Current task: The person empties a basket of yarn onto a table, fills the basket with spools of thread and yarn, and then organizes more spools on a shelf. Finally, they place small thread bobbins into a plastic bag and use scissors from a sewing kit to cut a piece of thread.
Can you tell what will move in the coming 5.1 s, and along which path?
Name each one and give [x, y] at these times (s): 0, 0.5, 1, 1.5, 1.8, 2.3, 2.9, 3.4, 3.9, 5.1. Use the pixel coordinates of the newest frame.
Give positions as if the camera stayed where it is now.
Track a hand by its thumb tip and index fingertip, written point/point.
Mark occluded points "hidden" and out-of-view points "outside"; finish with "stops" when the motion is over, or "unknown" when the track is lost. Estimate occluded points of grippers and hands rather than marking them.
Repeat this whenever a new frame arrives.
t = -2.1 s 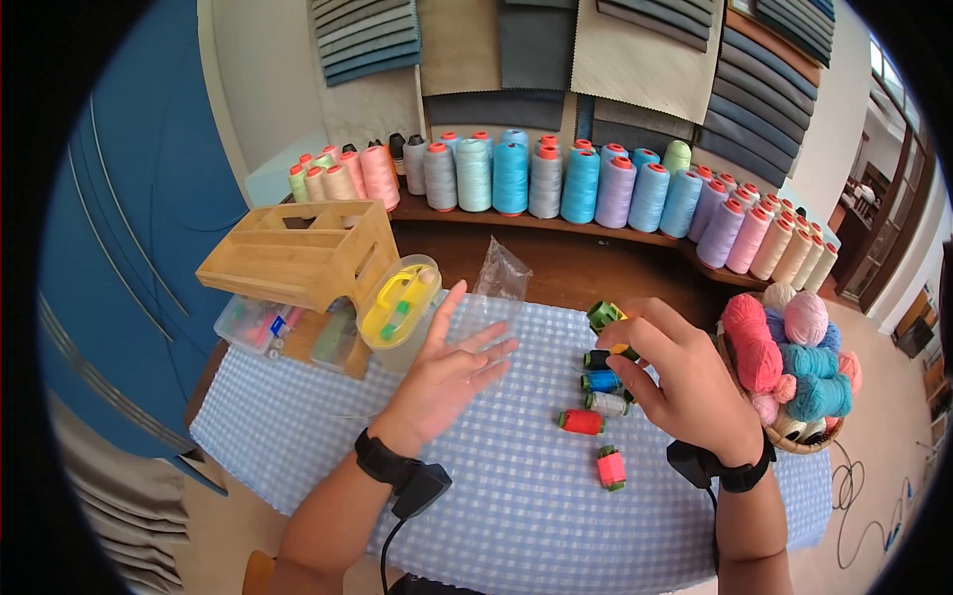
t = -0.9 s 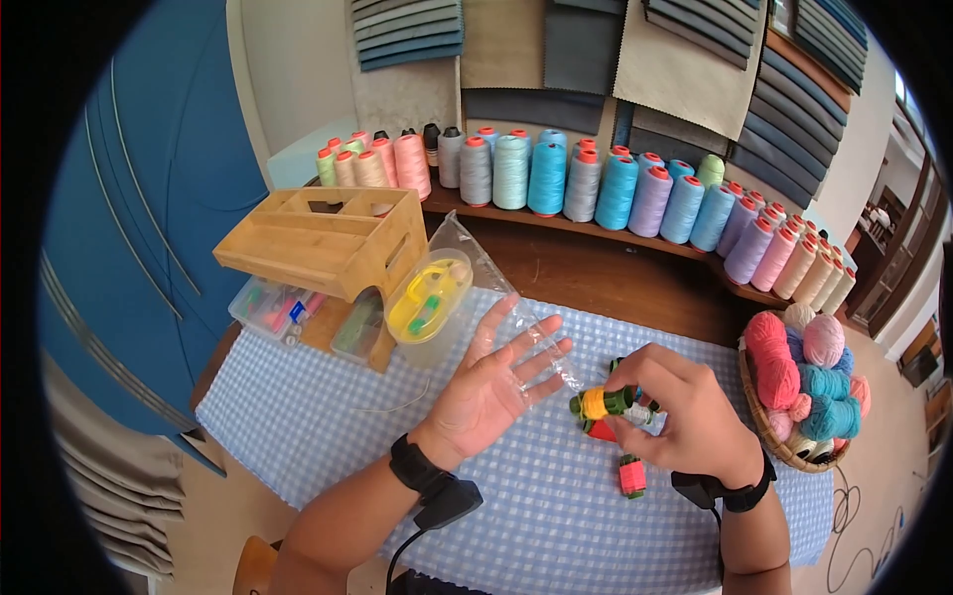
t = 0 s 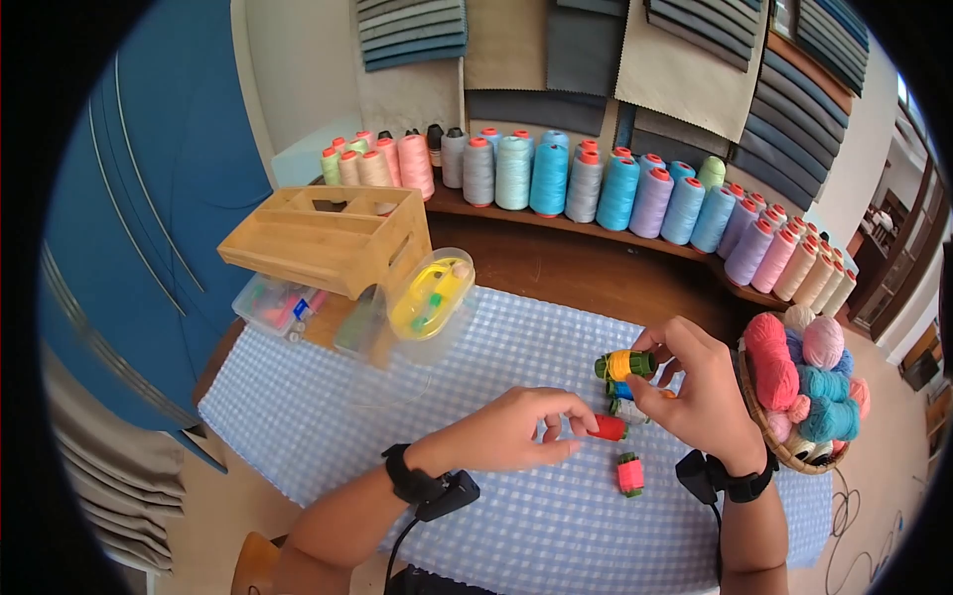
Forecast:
clear plastic bag: [415, 349] [387, 342] [597, 375] [602, 390] [598, 406] [595, 420] [595, 437] [596, 416] [609, 418] [608, 424]
yellow thread spool: [622, 364] [656, 364] [717, 380] [693, 416] [672, 440] [640, 447] [600, 446] [585, 409] [593, 423] [593, 432]
pink thread spool: [630, 475] [630, 475] [630, 475] [630, 475] [630, 475] [630, 475] [630, 475] [636, 472] [663, 441] [620, 436]
left hand: [575, 453]/[586, 426] [410, 400]/[377, 346] [530, 387]/[581, 333] [548, 393]/[590, 359] [549, 400]/[595, 372] [565, 426]/[604, 401] [570, 468]/[608, 421] [563, 426]/[589, 386] [567, 435]/[602, 397] [582, 461]/[601, 402]
right hand: [635, 383]/[645, 352] [672, 384]/[685, 352] [726, 395]/[736, 368] [700, 431]/[713, 397] [679, 450]/[697, 421] [653, 457]/[664, 437] [641, 469]/[637, 449] [629, 486]/[647, 449] [658, 461]/[672, 417] [635, 484]/[641, 443]

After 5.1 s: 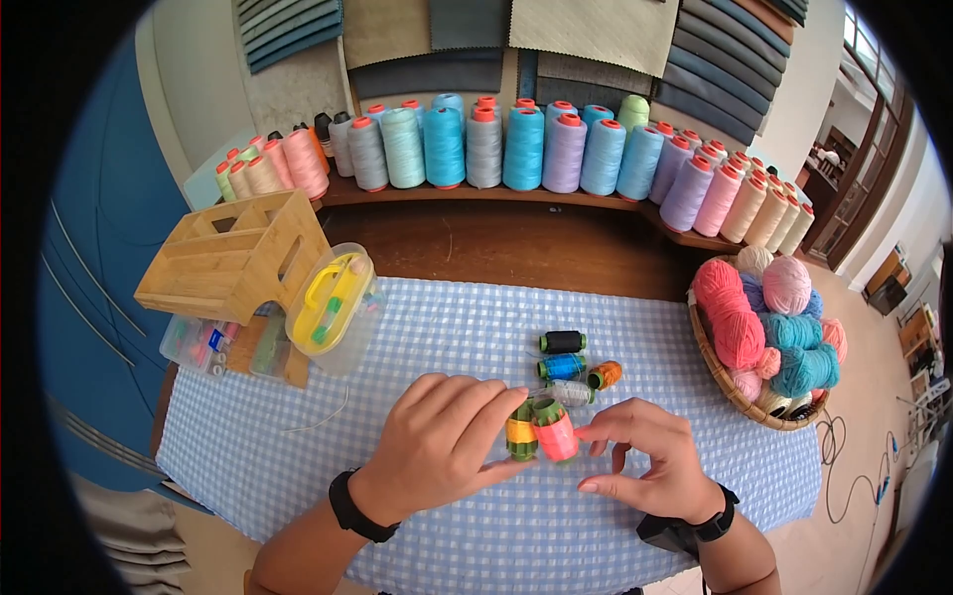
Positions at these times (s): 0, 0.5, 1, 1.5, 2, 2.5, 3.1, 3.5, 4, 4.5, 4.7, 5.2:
clear plastic bag: [536, 421] [538, 445] [542, 445] [542, 451] [548, 437] [553, 439] [540, 422] [537, 423] [538, 424] [543, 428] [544, 438] [540, 474]
yellow thread spool: [521, 431] [523, 450] [528, 455] [535, 458] [532, 446] [520, 451] hidden hidden hidden hidden hidden hidden
pink thread spool: [554, 431] [556, 453] [560, 456] [564, 459] [565, 447] [548, 446] [527, 435] [529, 435] [529, 438] [533, 444] [535, 451] [527, 469]
orange thread spool: [605, 375] [605, 375] [605, 375] [605, 375] [605, 375] [605, 375] [605, 375] [624, 364] [625, 402] [622, 417] [618, 418] [591, 441]
left hand: [517, 463]/[521, 398] [540, 485]/[530, 414] [541, 481]/[536, 421] [542, 485]/[538, 424] [519, 475]/[527, 419] [524, 474]/[533, 412] [515, 459]/[522, 402] [517, 460]/[522, 402] [520, 461]/[524, 404] [518, 465]/[533, 408] [521, 473]/[537, 415] [536, 499]/[548, 433]
right hand: [580, 485]/[578, 439] [583, 499]/[580, 465] [574, 499]/[579, 466] [576, 482]/[584, 472] [580, 468]/[595, 463] [582, 470]/[601, 466] [609, 415]/[607, 386] [627, 399]/[634, 357] [635, 414]/[649, 388] [633, 417]/[635, 391] [629, 415]/[629, 375] [605, 447]/[614, 420]

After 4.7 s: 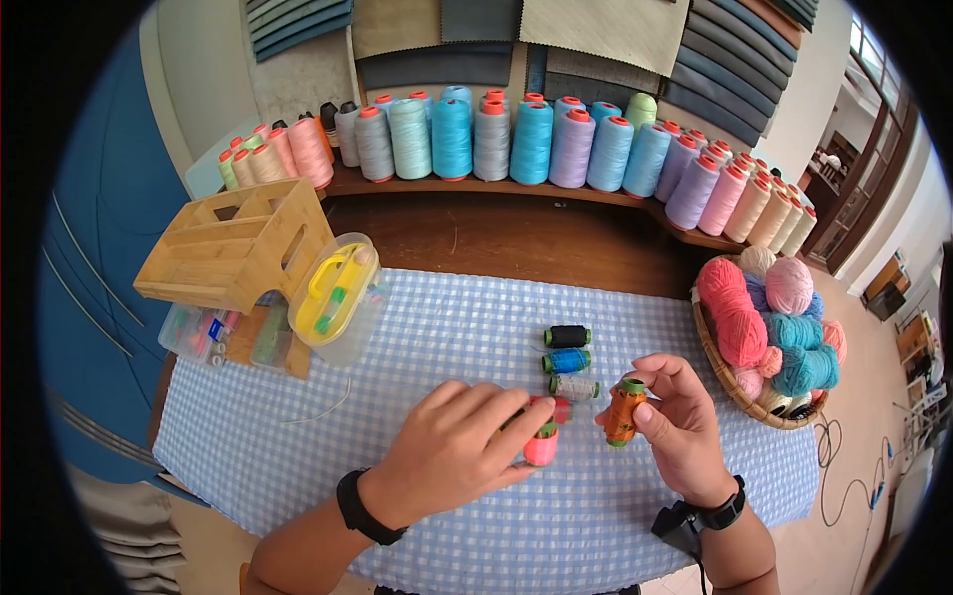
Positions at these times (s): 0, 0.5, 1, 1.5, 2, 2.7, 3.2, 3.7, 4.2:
clear plastic bag: [552, 431] [548, 467] [559, 479] stops
pink thread spool: [541, 445] [532, 463] hidden hidden hidden hidden hidden hidden [546, 469]
orange thread spool: [624, 412] [597, 435] [558, 483] [553, 468] [546, 456] [548, 458] [546, 456] [546, 456] [539, 441]
left hand: [526, 467]/[543, 409] [541, 494]/[554, 427] [545, 500]/[574, 451] [550, 486]/[560, 439] [542, 477]/[554, 423] [536, 477]/[556, 428] [535, 477]/[557, 427] [534, 475]/[556, 425] [529, 462]/[544, 409]
right hand: [636, 409]/[636, 370] [611, 441]/[620, 414] [581, 484]/[584, 449] [551, 497]/[551, 437] [564, 475]/[560, 450] [575, 468]/[578, 460] [605, 459]/[605, 453] [624, 431]/[622, 429] [566, 475]/[600, 484]

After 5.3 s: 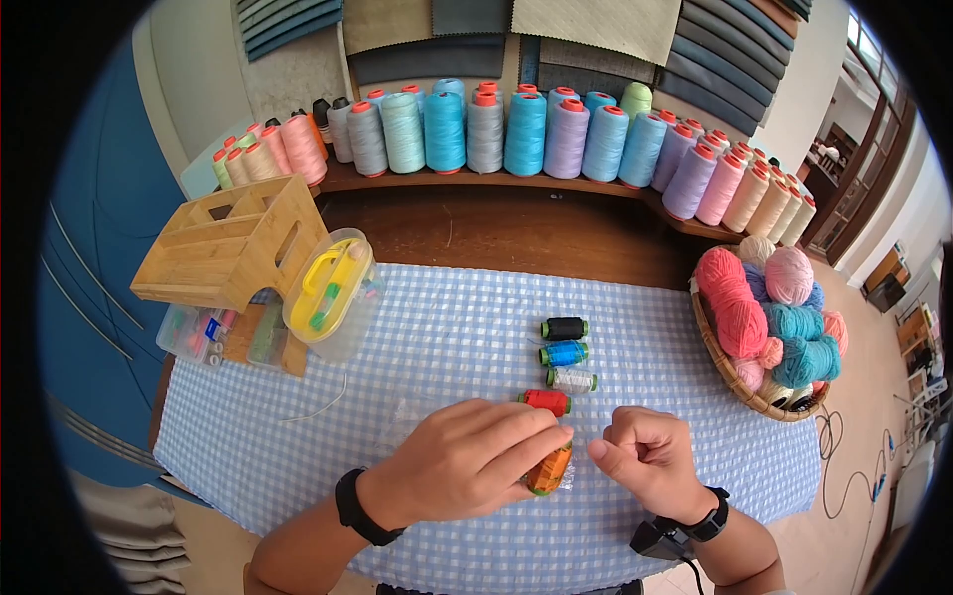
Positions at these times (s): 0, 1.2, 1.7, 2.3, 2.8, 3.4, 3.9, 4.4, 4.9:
orange thread spool: [549, 469] [553, 484] [561, 474] [551, 484] [547, 485] [553, 484] [544, 490] [543, 465] [536, 446]
left hand: [535, 484]/[566, 432] [534, 501]/[567, 462] [541, 490]/[571, 479] [537, 482]/[567, 461] [541, 507]/[559, 467] [540, 497]/[561, 470] [537, 508]/[553, 463] [541, 490]/[547, 436] [546, 475]/[531, 418]
right hand: [585, 450]/[630, 467] [587, 463]/[602, 464] [580, 459]/[581, 456] [579, 453]/[576, 455] [579, 458]/[574, 458] [577, 459]/[570, 455] [577, 469]/[575, 465] [581, 463]/[578, 459] [575, 470]/[573, 467]

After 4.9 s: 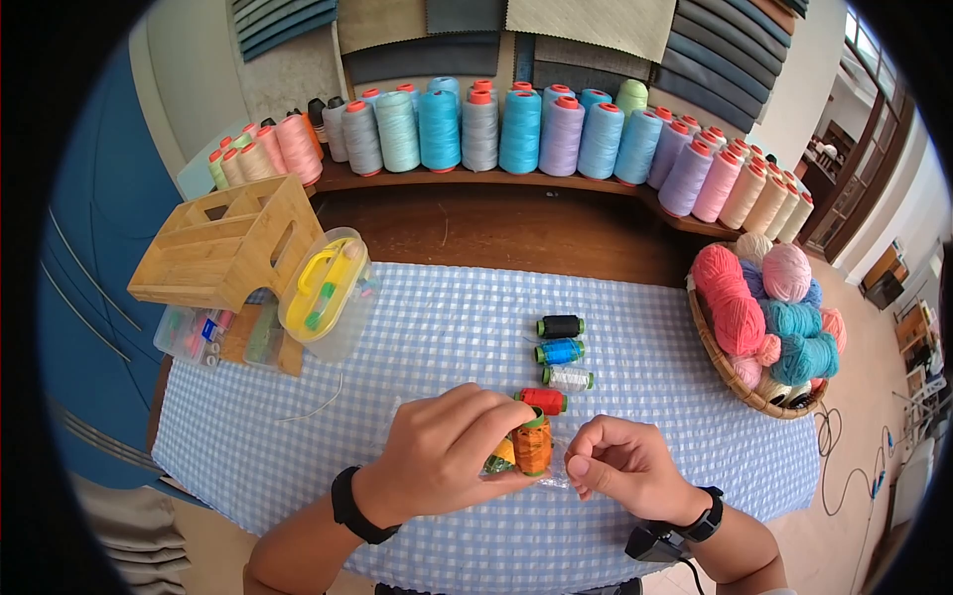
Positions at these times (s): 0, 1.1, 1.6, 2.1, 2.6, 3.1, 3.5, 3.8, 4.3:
orange thread spool: [532, 445] [545, 483] [527, 450] [533, 453] [537, 466] [549, 490] [544, 472] [535, 453] [531, 440]
left hand: [542, 474]/[526, 417] [538, 509]/[557, 449] [544, 486]/[526, 428] [545, 486]/[533, 431] [545, 494]/[542, 437] [541, 513]/[563, 464] [547, 501]/[547, 451] [541, 482]/[534, 428] [538, 469]/[525, 412]
right hand: [571, 468]/[569, 466] [554, 495]/[549, 488] [603, 481]/[610, 484] [580, 467]/[578, 460] [564, 479]/[570, 496] [562, 508]/[589, 511] [552, 503]/[573, 504] [556, 488]/[572, 496] [562, 489]/[591, 498]

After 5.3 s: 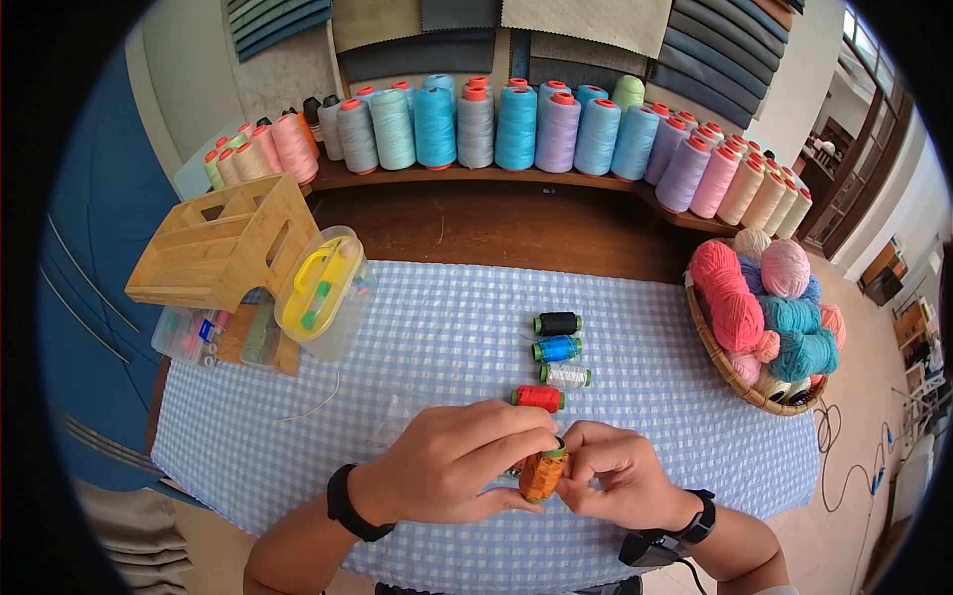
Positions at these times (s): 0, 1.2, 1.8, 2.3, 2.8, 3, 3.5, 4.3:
orange thread spool: [542, 475] [539, 469] [540, 472] [532, 453] [536, 462] [538, 467] [541, 487] [539, 490]
left hand: [536, 504]/[549, 446] [534, 493]/[544, 445] [533, 492]/[545, 444] [527, 476]/[533, 420] [529, 483]/[537, 429] [530, 488]/[541, 437] [522, 511]/[556, 458] [530, 512]/[560, 475]
right hand: [554, 493]/[581, 497] [552, 494]/[568, 496] [580, 486]/[579, 480] [589, 498]/[601, 493] [582, 475]/[586, 472] [583, 478]/[586, 472] [570, 477]/[575, 472] [570, 480]/[572, 472]

